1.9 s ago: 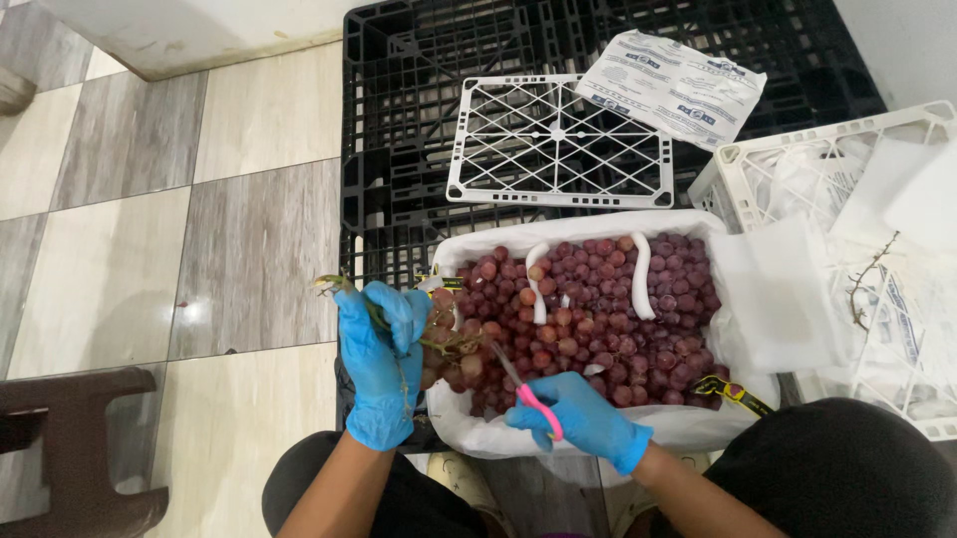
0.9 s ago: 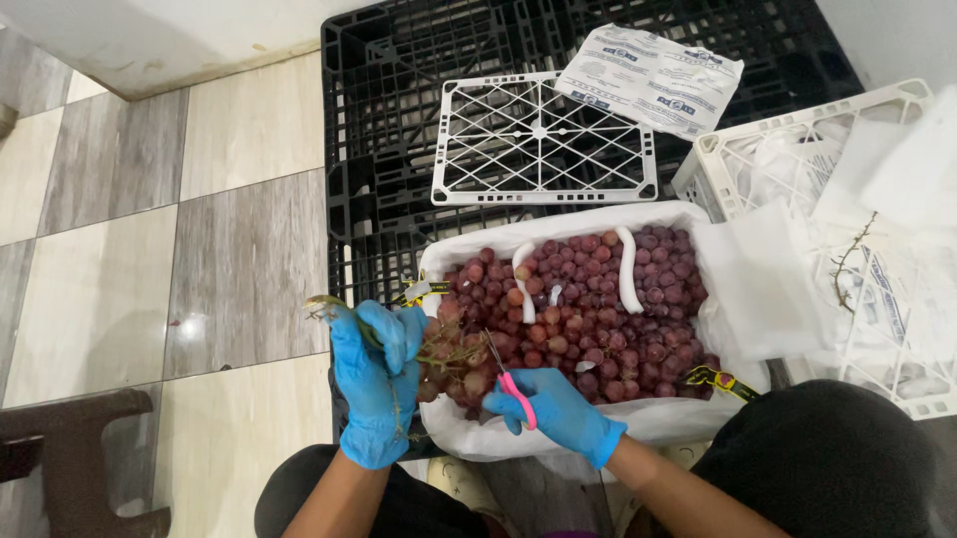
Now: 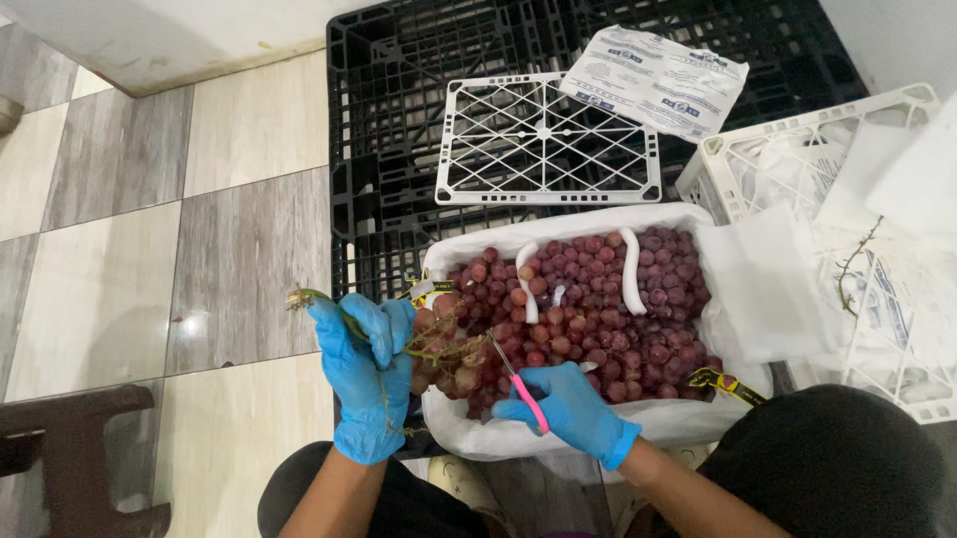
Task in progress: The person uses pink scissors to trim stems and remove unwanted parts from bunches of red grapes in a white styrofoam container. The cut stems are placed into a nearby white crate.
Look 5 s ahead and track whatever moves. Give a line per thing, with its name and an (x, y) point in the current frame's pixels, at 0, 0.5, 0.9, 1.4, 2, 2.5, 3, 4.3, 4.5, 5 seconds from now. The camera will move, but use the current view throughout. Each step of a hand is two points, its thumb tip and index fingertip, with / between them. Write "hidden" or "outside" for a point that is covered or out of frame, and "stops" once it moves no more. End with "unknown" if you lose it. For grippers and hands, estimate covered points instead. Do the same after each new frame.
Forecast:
pink-handled scissors: (519, 383) (522, 389) (523, 374) (525, 382) (530, 390) (511, 394) (507, 388) (537, 398) (532, 402) (526, 390)
bunch of red grapes with green stem: (437, 351) (433, 352) (434, 355) (433, 356) (430, 351) (431, 353) (437, 355) (452, 368) (452, 368) (455, 379)
left hand: (309, 305)/(370, 346) (296, 307)/(357, 348) (300, 309)/(362, 351) (300, 307)/(361, 351) (305, 302)/(367, 344) (301, 304)/(363, 346) (309, 301)/(366, 351) (371, 316)/(413, 363) (365, 312)/(409, 357) (366, 326)/(414, 373)
right hand: (498, 409)/(520, 410) (502, 423)/(540, 395) (501, 404)/(537, 381) (508, 408)/(528, 369) (516, 425)/(545, 419) (499, 418)/(507, 429) (496, 414)/(503, 422) (531, 437)/(552, 437) (529, 435)/(541, 447) (552, 382)/(531, 440)

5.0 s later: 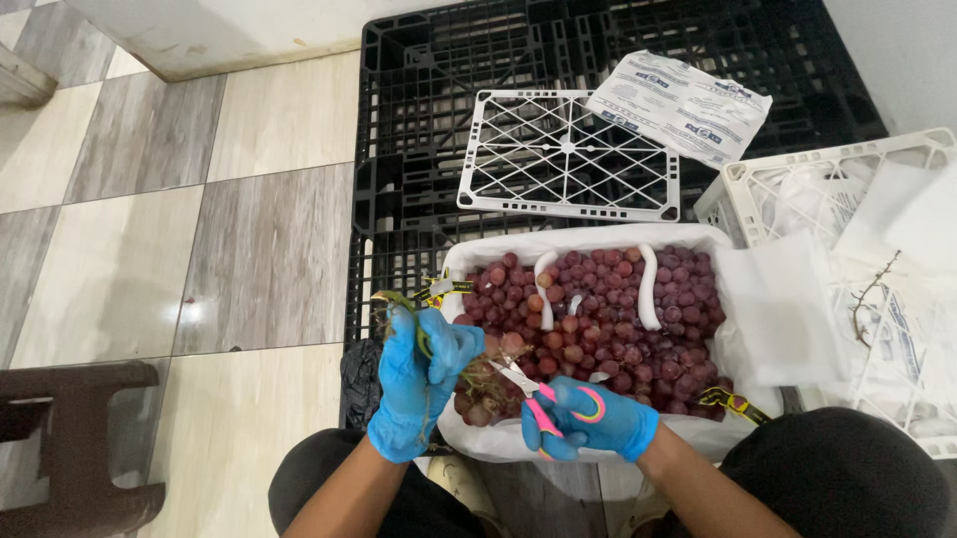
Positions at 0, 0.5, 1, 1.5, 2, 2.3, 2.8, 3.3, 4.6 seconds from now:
pink-handled scissors: (537, 393) (541, 393) (542, 387) (556, 351) (630, 307) (608, 317) (573, 348) (601, 333) (566, 396)
bunch of red grapes with green stem: (473, 374) (473, 379) (469, 380) (481, 378) (465, 347) (473, 336) (463, 339) (475, 347) (494, 316)
left hand: (392, 313)/(433, 364) (394, 307)/(429, 369) (401, 297)/(432, 361) (413, 292)/(440, 356) (427, 278)/(466, 308) (449, 293)/(461, 315) (442, 308)/(429, 316) (455, 358)/(438, 354) (474, 300)/(487, 300)
right hand: (564, 387)/(537, 444) (567, 402)/(549, 440) (569, 401)/(547, 434) (567, 351)/(554, 394) (618, 304)/(592, 316) (588, 326)/(576, 335) (552, 372)/(559, 378) (576, 352)/(575, 358) (552, 444)/(556, 422)

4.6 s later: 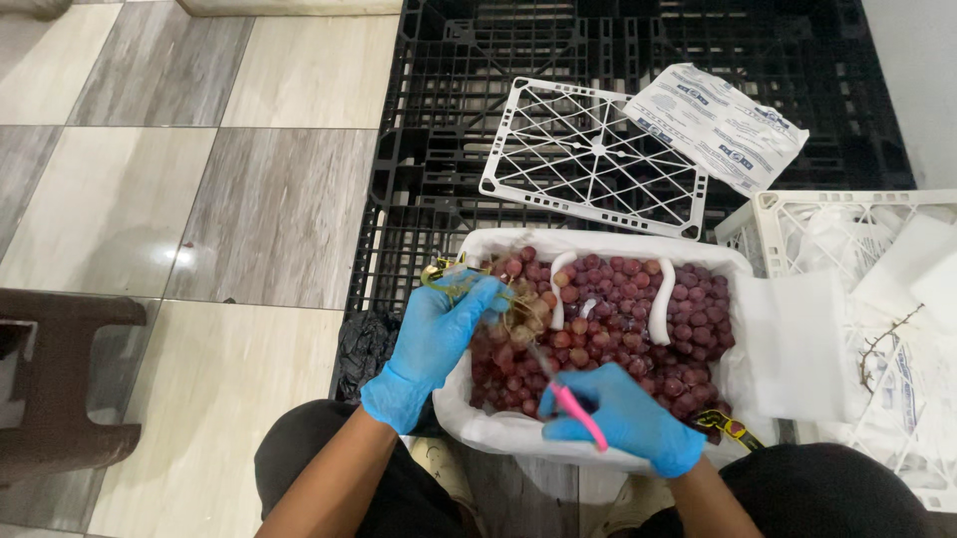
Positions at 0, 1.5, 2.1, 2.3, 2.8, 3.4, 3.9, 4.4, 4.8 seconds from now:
pink-handled scissors: (562, 393) (538, 384) (545, 380) (545, 380) (541, 381) (553, 373) (545, 383) (541, 386) (532, 380)
bunch of red grapes with green stem: (505, 306) (512, 296) (510, 292) (507, 292) (523, 293) (510, 287) (519, 297) (529, 305) (530, 304)
left hand: (488, 288)/(500, 290) (480, 278)/(498, 275) (470, 273)/(493, 269) (467, 272)/(490, 267) (487, 286)/(509, 287) (470, 271)/(496, 272) (484, 282)/(507, 285) (494, 293)/(515, 296) (488, 291)/(508, 288)
right hand: (544, 437)/(548, 417) (521, 410)/(527, 414) (522, 408)/(545, 393) (526, 423)/(553, 386) (524, 421)/(551, 388) (542, 401)/(551, 408) (540, 408)/(538, 423) (544, 406)/(529, 426) (528, 398)/(527, 414)

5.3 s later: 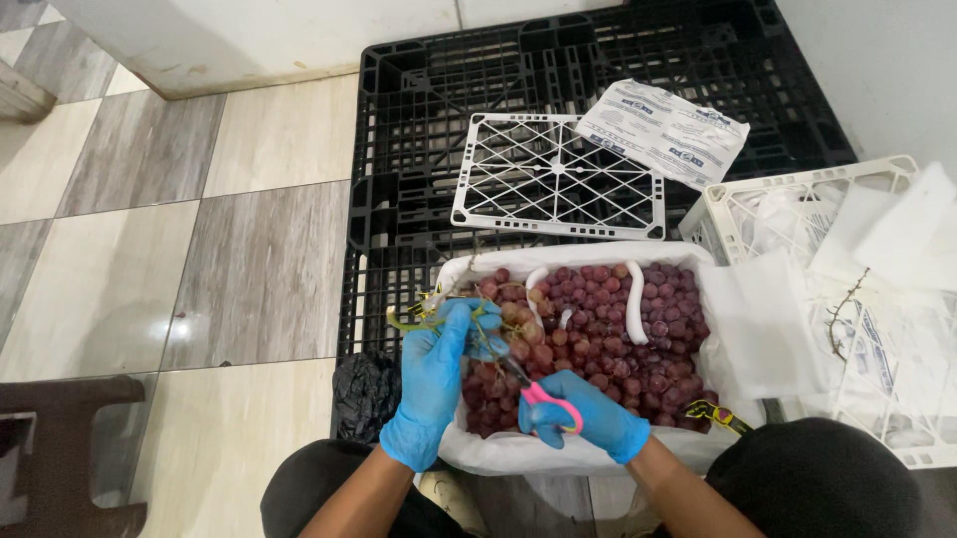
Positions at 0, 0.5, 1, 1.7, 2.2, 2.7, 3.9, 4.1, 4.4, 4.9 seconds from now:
bunch of red grapes with green stem: (499, 318) (479, 309) (490, 311) (469, 307) (489, 313) (472, 303) (457, 307) (461, 309) (476, 319) (514, 326)
left hand: (460, 310)/(486, 307) (437, 303)/(463, 292) (447, 308)/(473, 300) (412, 297)/(444, 289) (439, 308)/(469, 302) (419, 297)/(452, 289) (390, 295)/(426, 283) (397, 293)/(434, 287) (422, 298)/(459, 296) (474, 301)/(504, 307)
right hand: (531, 416)/(533, 431) (534, 428)/(540, 438) (520, 422)/(532, 434) (510, 437)/(544, 406) (508, 429)/(543, 402) (517, 429)/(542, 413) (519, 426)/(543, 390) (524, 430)/(545, 386) (531, 443)/(543, 397) (533, 453)/(545, 400)

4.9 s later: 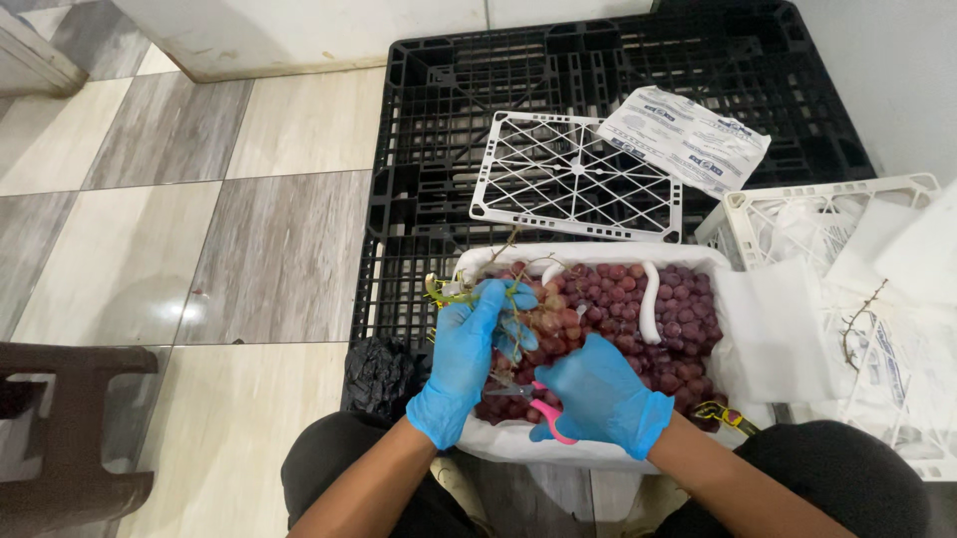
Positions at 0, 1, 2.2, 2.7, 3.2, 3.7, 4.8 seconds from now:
pink-handled scissors: (538, 399) (574, 390) (542, 363) (547, 355) (551, 360) (550, 361) (546, 354)
bunch of red grapes with green stem: (531, 314) (510, 297) (514, 305) (501, 304) (507, 306) (507, 312) (497, 317)
left hand: (493, 287)/(522, 295) (464, 268)/(495, 273) (476, 283)/(500, 279) (451, 289)/(472, 294) (441, 286)/(461, 282) stops
right hand: (540, 442)/(554, 391) (560, 430)/(592, 405) (522, 396)/(558, 377) (525, 385)/(557, 376) (533, 390)/(556, 395) (534, 400)/(563, 367) (576, 352)/(542, 393)

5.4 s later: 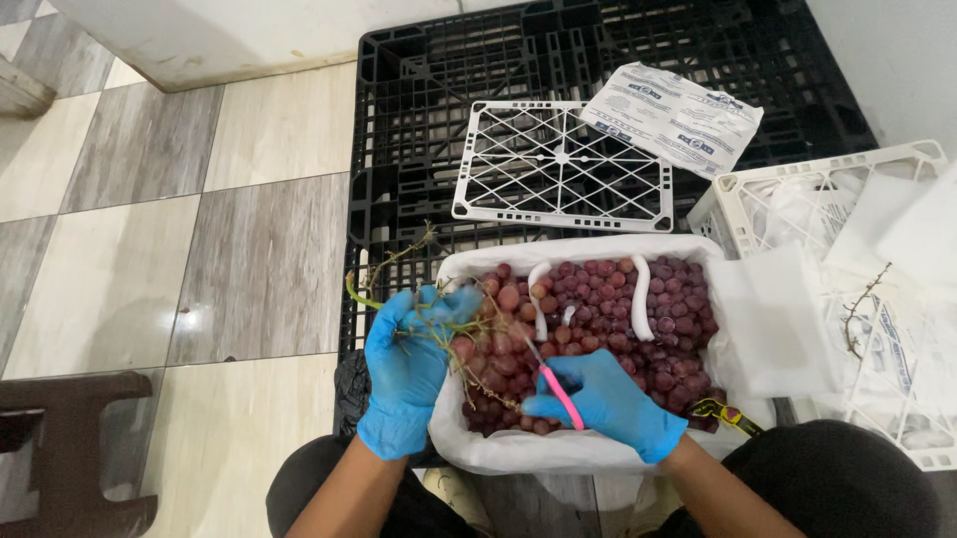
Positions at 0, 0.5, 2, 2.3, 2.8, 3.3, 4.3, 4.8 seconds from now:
pink-handled scissors: (547, 374) (546, 338) (591, 314) (604, 308) (577, 377) (576, 394) (554, 379) (552, 366)
bunch of red grapes with green stem: (478, 326) (488, 368) (518, 343) (502, 335) (502, 336) (500, 346) (498, 331) (493, 323)
left hand: (399, 300)/(412, 301) (434, 306)/(435, 337) (500, 331)/(506, 327) (489, 331)/(496, 325) (477, 331)/(485, 328) (486, 341)/(487, 341) (484, 340)/(489, 338) (478, 328)/(485, 323)
right hand: (533, 407)/(552, 407) (534, 327)/(505, 325) (568, 334)/(558, 299) (573, 335)/(571, 291) (567, 414)/(575, 418) (582, 427)/(591, 442) (544, 402)/(554, 417) (535, 395)/(550, 401)

